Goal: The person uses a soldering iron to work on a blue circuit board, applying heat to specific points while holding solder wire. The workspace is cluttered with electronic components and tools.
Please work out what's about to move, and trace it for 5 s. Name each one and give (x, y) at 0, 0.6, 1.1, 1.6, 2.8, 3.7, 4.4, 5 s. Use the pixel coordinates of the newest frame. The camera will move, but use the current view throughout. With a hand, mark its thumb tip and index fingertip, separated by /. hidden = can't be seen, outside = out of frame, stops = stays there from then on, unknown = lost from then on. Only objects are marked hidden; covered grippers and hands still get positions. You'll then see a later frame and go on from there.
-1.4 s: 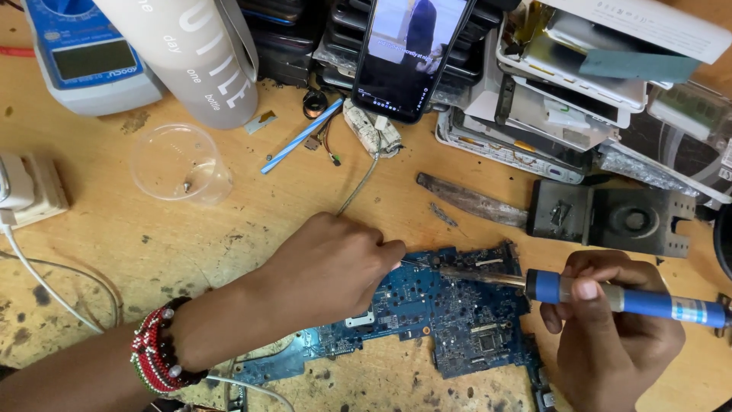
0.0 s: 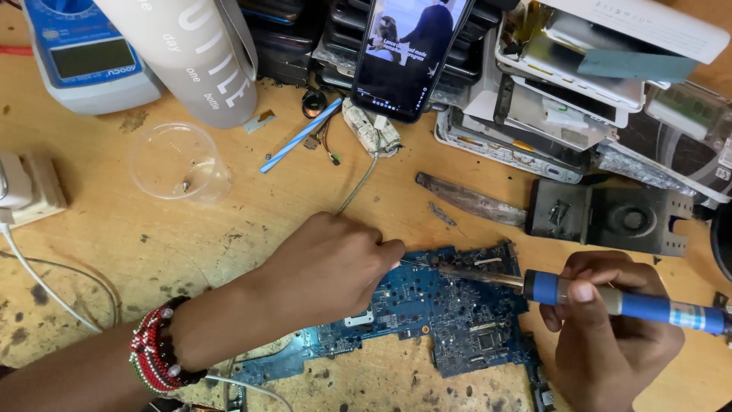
blue soldering iron: (581, 294) (598, 269) (559, 285) (591, 298) (579, 303) (583, 302) (602, 305) (602, 312)
left hand: (362, 263)/(367, 268) (364, 263)/(367, 269) (365, 264)/(368, 268) (360, 265)/(365, 268) (365, 266)/(372, 266) (378, 280)/(385, 276) (396, 264)/(396, 260) (395, 265)/(389, 264)
right hand: (577, 278)/(580, 285) (587, 278)/(620, 293) (534, 318)/(535, 317) (587, 294)/(629, 302) (592, 298)/(593, 298) (591, 292)/(591, 292) (616, 292)/(606, 288) (613, 297)/(604, 303)

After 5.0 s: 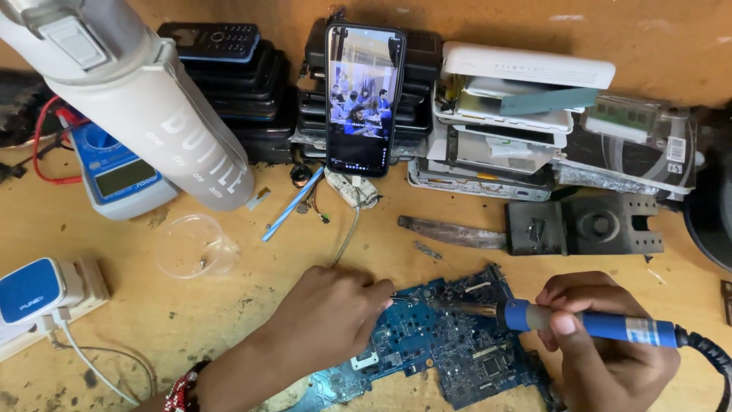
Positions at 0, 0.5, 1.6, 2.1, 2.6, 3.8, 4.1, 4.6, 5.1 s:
right hand: (558, 305)/(556, 311) (553, 300)/(558, 310) (544, 301)/(559, 326) (543, 297)/(559, 318) (547, 296)/(557, 316) (553, 291)/(562, 310) stops

